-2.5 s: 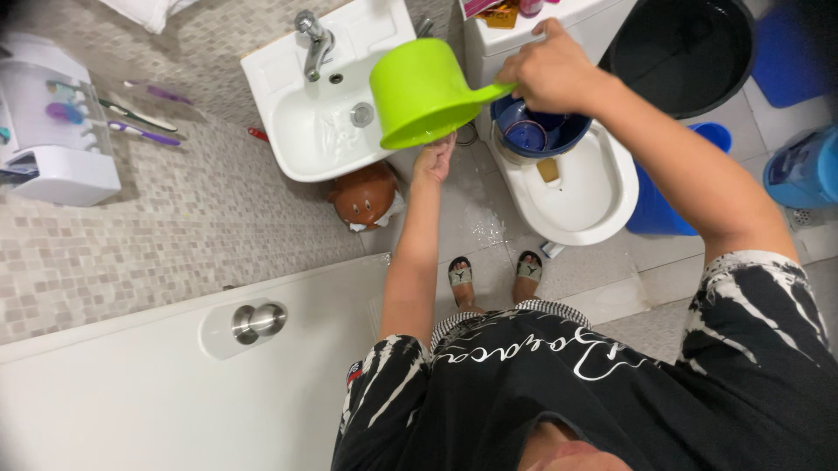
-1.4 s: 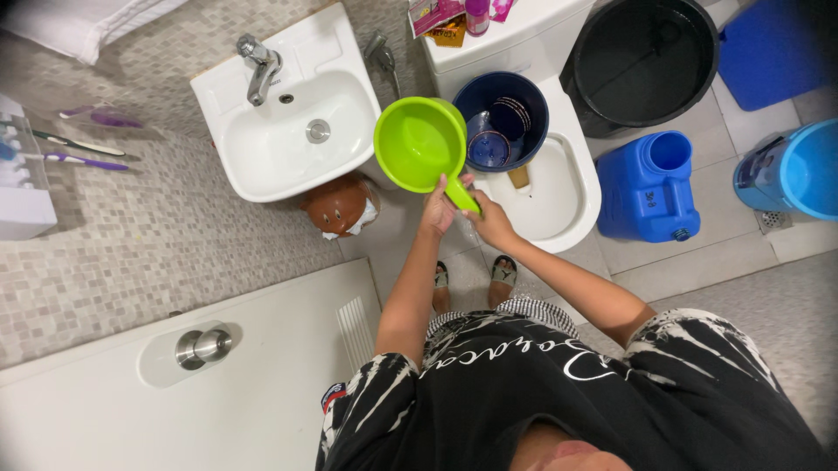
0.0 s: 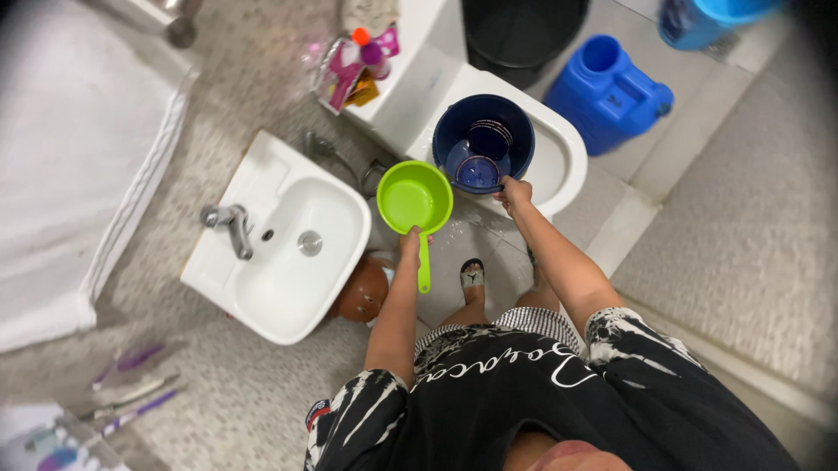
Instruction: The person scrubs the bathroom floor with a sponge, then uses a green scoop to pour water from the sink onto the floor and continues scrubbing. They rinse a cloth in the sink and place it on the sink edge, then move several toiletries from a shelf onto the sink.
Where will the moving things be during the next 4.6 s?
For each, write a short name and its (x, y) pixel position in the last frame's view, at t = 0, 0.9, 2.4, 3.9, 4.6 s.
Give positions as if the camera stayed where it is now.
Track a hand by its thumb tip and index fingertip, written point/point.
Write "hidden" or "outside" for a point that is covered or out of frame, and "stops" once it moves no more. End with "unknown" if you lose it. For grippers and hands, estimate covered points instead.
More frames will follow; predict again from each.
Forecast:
green plastic water scoop: (415, 200) (515, 224) (548, 288) (498, 231) (421, 139)
dark blue bucket: (483, 144) (590, 257) (706, 394) (690, 360) hidden
left hand: (420, 224)/(424, 219) (484, 238)/(483, 239) (487, 281)/(485, 261) (467, 251)/(460, 229) (426, 187)/(413, 168)
right hand: (500, 177)/(499, 185) (573, 288)/(570, 293) (655, 388)/(639, 379) (548, 234)/(541, 232) (449, 97)/(447, 92)

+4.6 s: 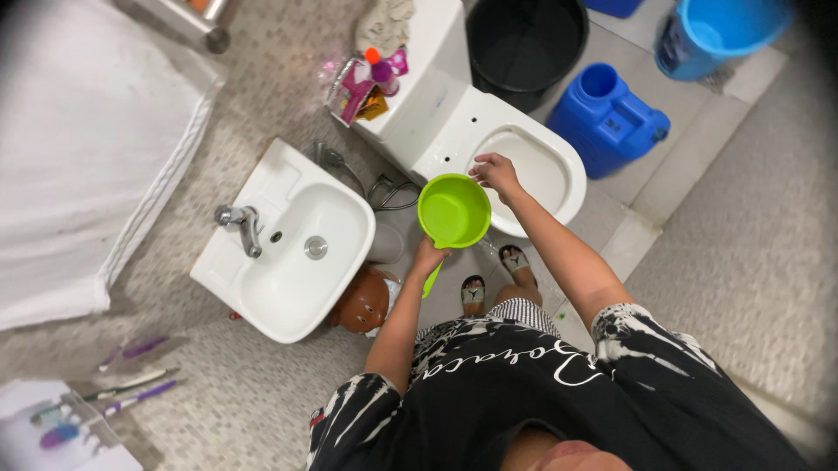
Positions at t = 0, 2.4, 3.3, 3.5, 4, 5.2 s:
green plastic water scoop: (453, 212) (446, 153) (461, 155) (456, 149) (436, 159) (436, 159)
off-white cloth with orange stripes: (386, 24) outside outside outside (335, 125) (371, 244)
left hand: (451, 249)/(439, 229) (459, 170)/(440, 168) (465, 175)/(439, 177) (464, 158)/(435, 150) (371, 181)/(344, 176) (343, 244)/(347, 244)
right hand: (478, 167)/(476, 161) outside outside outside (325, 112)/(313, 87) (291, 210)/(281, 219)

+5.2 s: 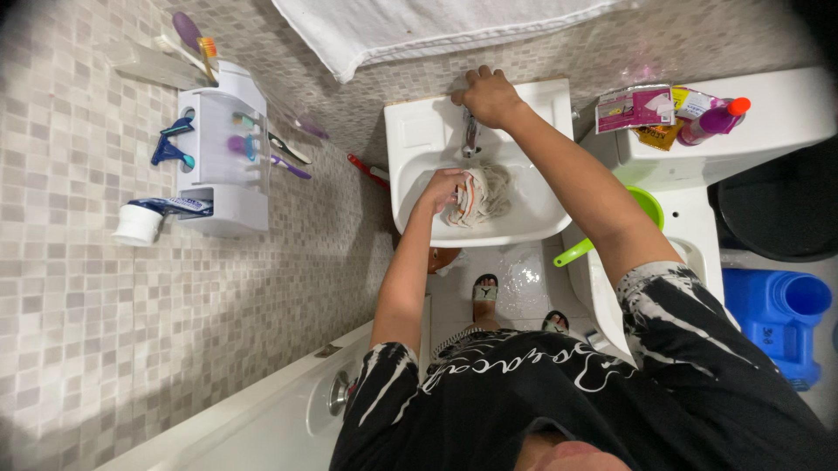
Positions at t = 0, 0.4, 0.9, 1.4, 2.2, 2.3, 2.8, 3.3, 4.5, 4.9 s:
off-white cloth with orange stripes: (479, 195) (468, 195) (458, 200) (477, 214) (480, 216) (483, 215) (479, 214) (484, 183) (465, 214) hidden
chrome faucet lever: (471, 97) (443, 129) stops
left hand: (467, 174)/(467, 173) (467, 168)/(464, 169) (427, 207)/(426, 188) (472, 243)/(470, 219) (460, 219)/(458, 195) (471, 224)/(470, 196) (493, 232)/(482, 191) (478, 203)/(465, 177) (457, 198)/(463, 195) (497, 203)/(507, 210)
right hand: (475, 103)/(456, 98) (475, 190)/(487, 187) (496, 192)/(496, 174) (487, 225)/(484, 208) (515, 202)/(509, 195) (502, 214)/(501, 202) (486, 214)/(480, 199) (515, 159)/(518, 162) (477, 192)/(471, 185) (463, 234)/(459, 240)

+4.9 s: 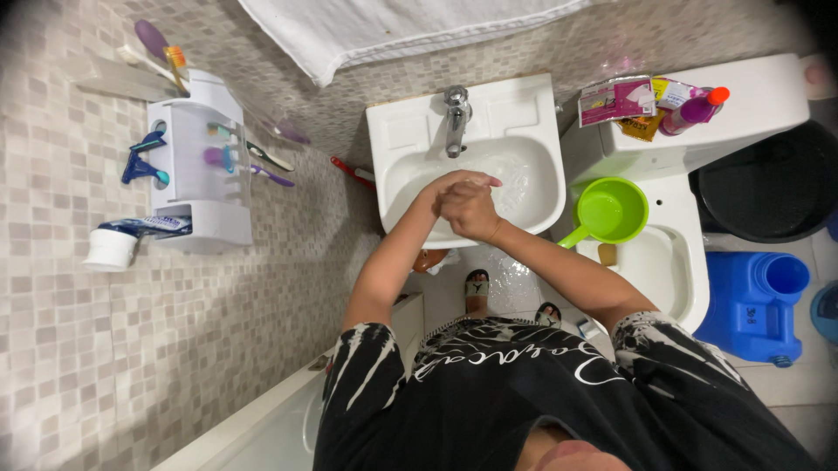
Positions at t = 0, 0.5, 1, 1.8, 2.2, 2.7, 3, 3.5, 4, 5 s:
off-white cloth with orange stripes: hidden hidden hidden (393, 110) (377, 124) (393, 125) stops
left hand: (486, 177)/(496, 185) (485, 202)/(489, 205) (485, 196)/(487, 197) (393, 116)/(369, 106) (374, 145)/(350, 139) (420, 174)/(420, 167) (441, 175)/(445, 173) (442, 200)/(456, 186) (448, 202)/(457, 194) (432, 155)/(434, 165)
right hand: (453, 209)/(448, 214) (441, 239)/(441, 236) (441, 239)/(438, 234) (485, 191)/(481, 188) (461, 177)/(459, 174) (445, 185)/(444, 187) (446, 190)/(447, 193) (473, 181)/(472, 181) (470, 201)/(465, 195) (463, 153)/(449, 155)

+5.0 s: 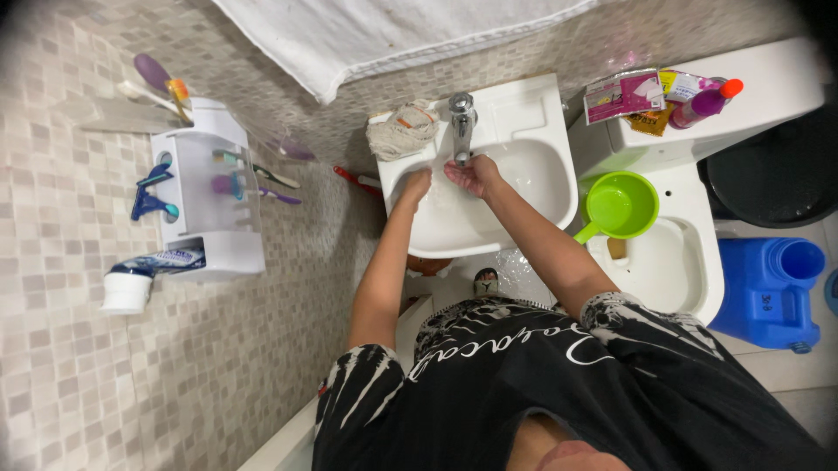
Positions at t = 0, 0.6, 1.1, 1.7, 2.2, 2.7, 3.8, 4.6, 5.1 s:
purple bottle with orange cap: (704, 103) (704, 103) (704, 103) (704, 103) (704, 103) (756, 75) outside outside outside
magenta and silver sachet: (623, 96) (623, 96) (623, 96) (623, 96) (623, 96) (623, 96) (700, 32) (740, 35) (741, 48)
yellow and pink floral sachet: (685, 86) (685, 86) (685, 86) (685, 86) (685, 86) (685, 86) (685, 86) (726, 58) (742, 47)
left hand: (432, 164)/(435, 173) (426, 164)/(435, 175) (453, 155)/(463, 152) (463, 137)/(478, 139) (504, 157)/(515, 139) (570, 138)/(581, 115) (611, 95)/(641, 64) (637, 94)/(655, 79) (618, 96)/(632, 67)
right hand: (462, 160)/(449, 163) (463, 149)/(448, 150) (488, 159)/(492, 166) (469, 159)/(462, 167) (539, 167)/(530, 160) (649, 106)/(686, 103) (755, 60)/(797, 55) (731, 56)/(735, 39) (665, 96)/(674, 59)

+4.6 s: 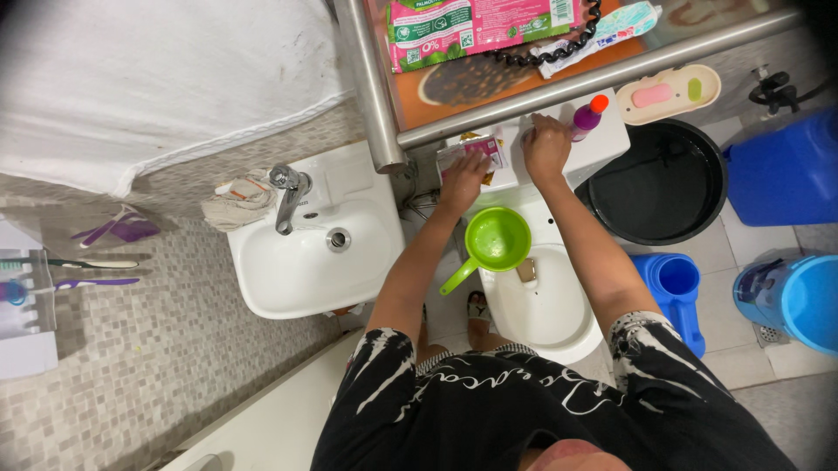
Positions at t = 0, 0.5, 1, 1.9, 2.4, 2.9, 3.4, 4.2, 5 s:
yellow and pink floral sachet: (495, 148) (490, 153) (492, 164) (520, 246) (520, 246) (520, 246) (520, 246) hidden hidden
pink and green sachet strip: (482, 26) (482, 26) (482, 26) (482, 26) (544, 67) (587, 60) (512, 130) (494, 129) (488, 123)
left hand: (476, 172)/(488, 155) (462, 176)/(463, 150) (460, 178)/(440, 139) (486, 193)/(499, 165) (497, 237)/(521, 222) (474, 194)/(498, 175) (456, 158)/(466, 137) (427, 178)/(438, 160) (402, 190)/(410, 172)
right hand: (536, 130)/(533, 116) (492, 176)/(485, 145) (482, 186)/(469, 172) (549, 179)/(554, 184) (529, 181)/(545, 152) (599, 204)/(617, 224) (538, 170)/(523, 159) (499, 171)/(485, 128) (492, 143)/(488, 124)

